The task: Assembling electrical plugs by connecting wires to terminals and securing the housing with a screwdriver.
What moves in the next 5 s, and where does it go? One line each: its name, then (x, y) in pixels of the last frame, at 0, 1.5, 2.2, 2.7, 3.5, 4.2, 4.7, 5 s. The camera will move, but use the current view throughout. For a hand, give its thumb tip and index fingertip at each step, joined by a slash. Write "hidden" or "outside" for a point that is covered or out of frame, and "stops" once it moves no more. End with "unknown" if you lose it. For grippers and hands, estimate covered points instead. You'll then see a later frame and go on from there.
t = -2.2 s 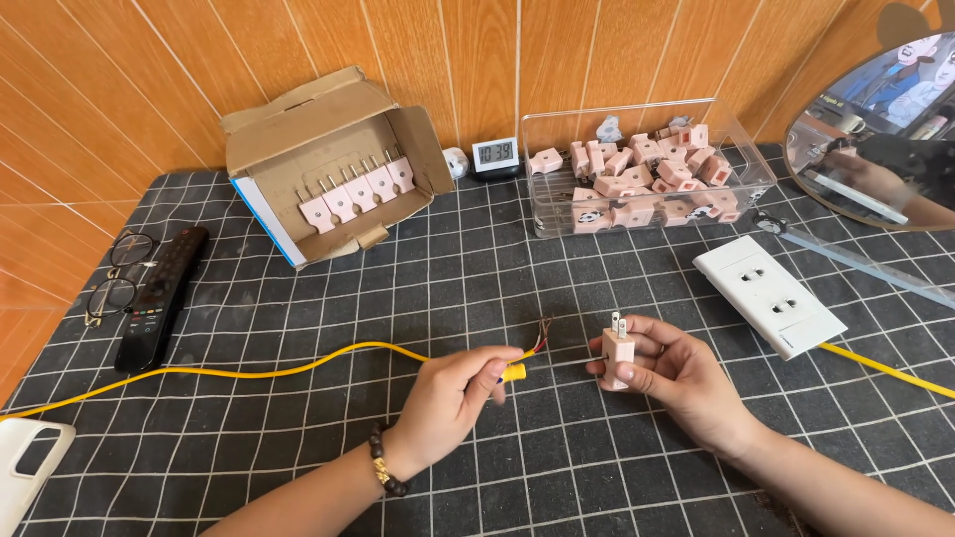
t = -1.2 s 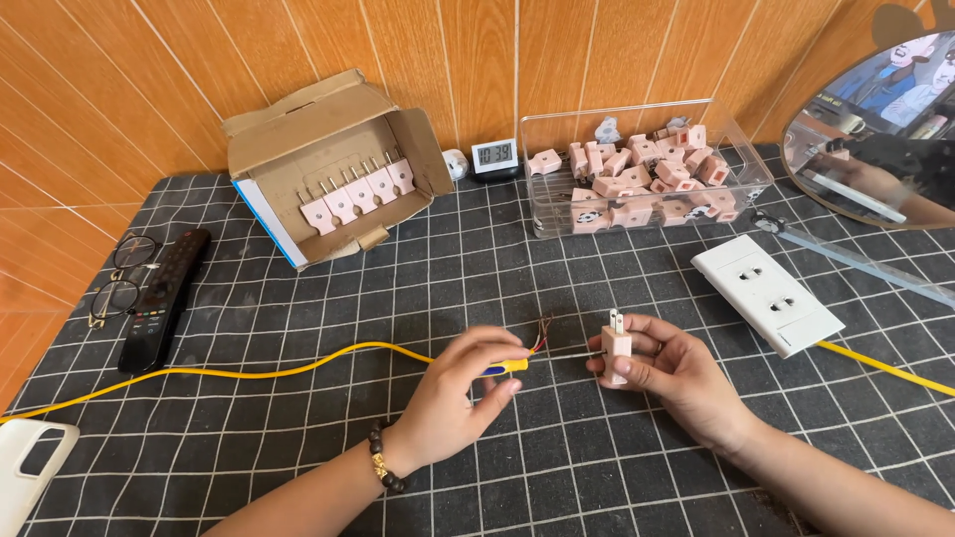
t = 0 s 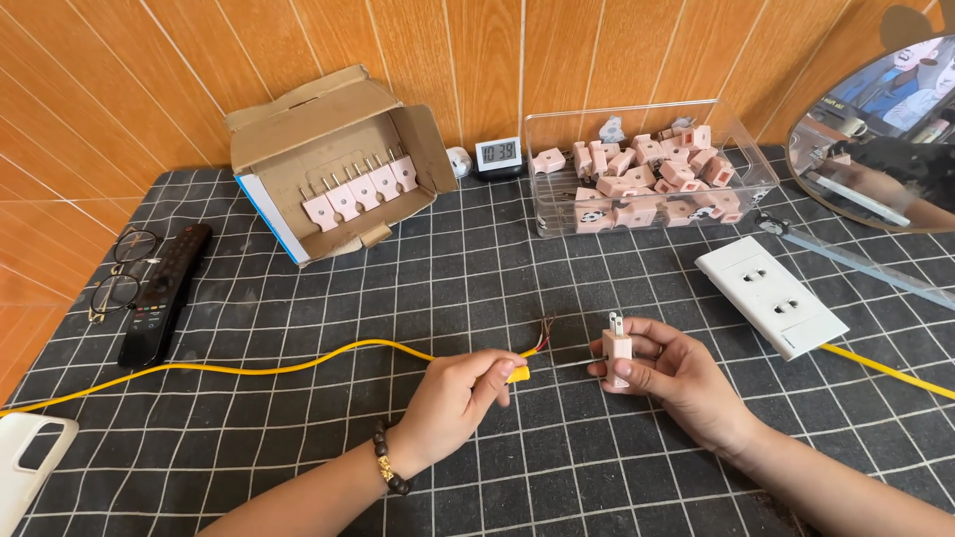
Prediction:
pink plug housing half: (624, 355) (624, 355) (623, 356) (624, 354) (626, 357) (638, 350) (657, 352) (665, 351)
left hand: (507, 366)/(525, 366) (514, 376)/(533, 355) (510, 365)/(523, 366) (518, 380)/(529, 359) (523, 380)/(527, 359) (517, 374)/(528, 367) (510, 365)/(520, 362) (509, 367)/(520, 362)
right hand: (621, 369)/(613, 330) (618, 369)/(615, 331) (619, 371)/(613, 331) (618, 369)/(614, 329) (617, 373)/(614, 331) (627, 361)/(634, 340) (626, 354)/(624, 337) (624, 350)/(619, 335)

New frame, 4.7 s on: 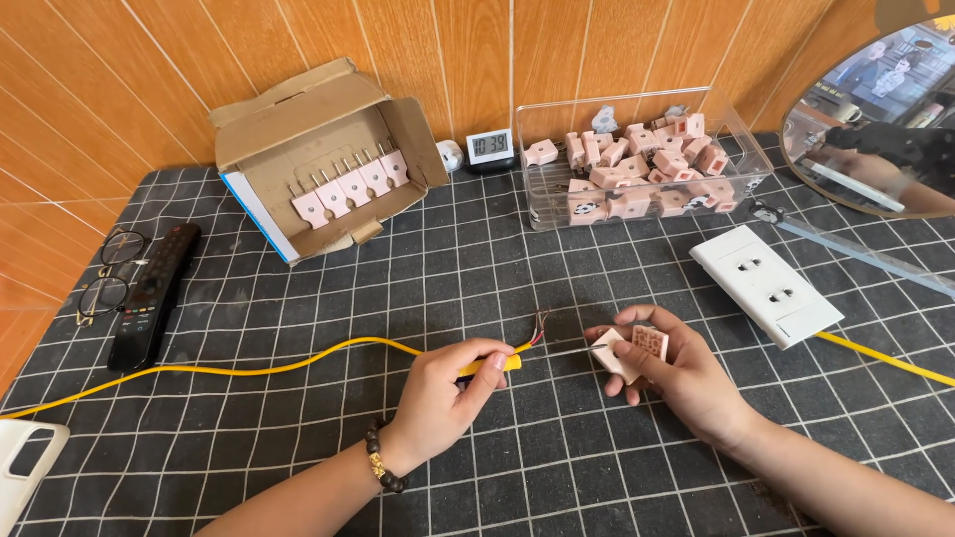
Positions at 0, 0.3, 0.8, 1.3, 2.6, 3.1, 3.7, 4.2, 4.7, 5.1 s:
yellow and blue screwdriver: (510, 362) (510, 364) (511, 364) (509, 364) (518, 364) (475, 322) (484, 330) (475, 331) (494, 353) (447, 301)
pink plug housing half: (612, 355) (613, 353) (618, 350) (617, 338) (640, 262) stops
pink plug housing half: (649, 345) (658, 343) (654, 340) (650, 345) (673, 280) stops
yellow cable with stripped wire ends: (278, 368) (278, 368) (278, 368) (278, 368) (278, 368) (276, 361) (276, 364) (275, 364) (278, 365) (280, 390)
left hand: (501, 361)/(512, 357) (501, 363)/(512, 357) (500, 363)/(513, 359) (500, 363)/(513, 358) (513, 375)/(517, 364) (475, 328)/(476, 314) (484, 342)/(486, 321) (484, 343)/(488, 318) (493, 360)/(501, 342) (453, 316)/(449, 284)
right hand: (619, 347)/(617, 329) (617, 343)/(612, 328) (624, 334)/(603, 322) (614, 353)/(598, 324) (646, 314)/(651, 254) (601, 379)/(592, 353) (617, 362)/(607, 346) (616, 356)/(607, 339) stops

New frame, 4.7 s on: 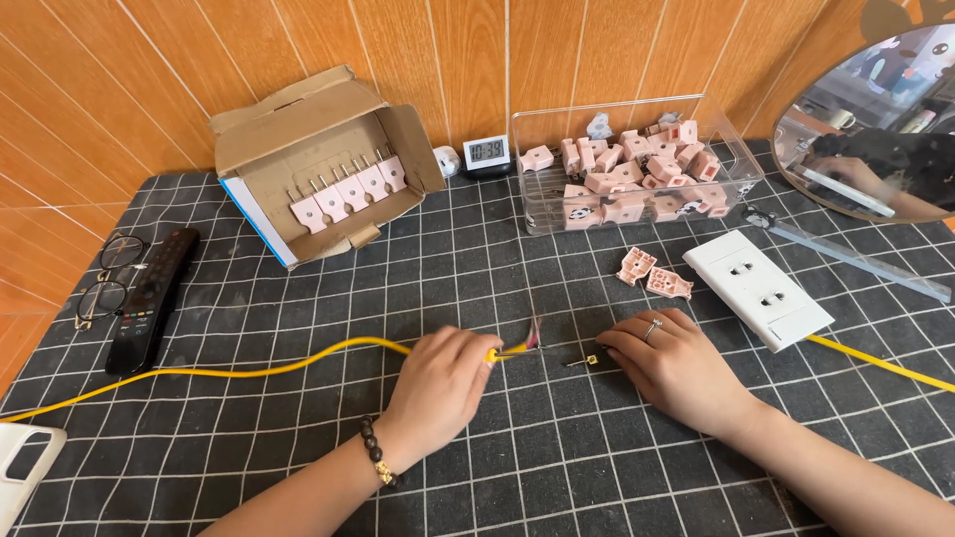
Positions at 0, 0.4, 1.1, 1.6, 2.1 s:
yellow and blue screwdriver: (491, 355) (445, 303) (441, 310) (471, 319) (490, 332)
yellow cable with stripped wire ends: (278, 367) (279, 392) stops
left hand: (490, 362)/(498, 344) (451, 318)/(446, 287) (451, 315)/(448, 299) (478, 333)/(476, 305) (493, 344)/(504, 312)

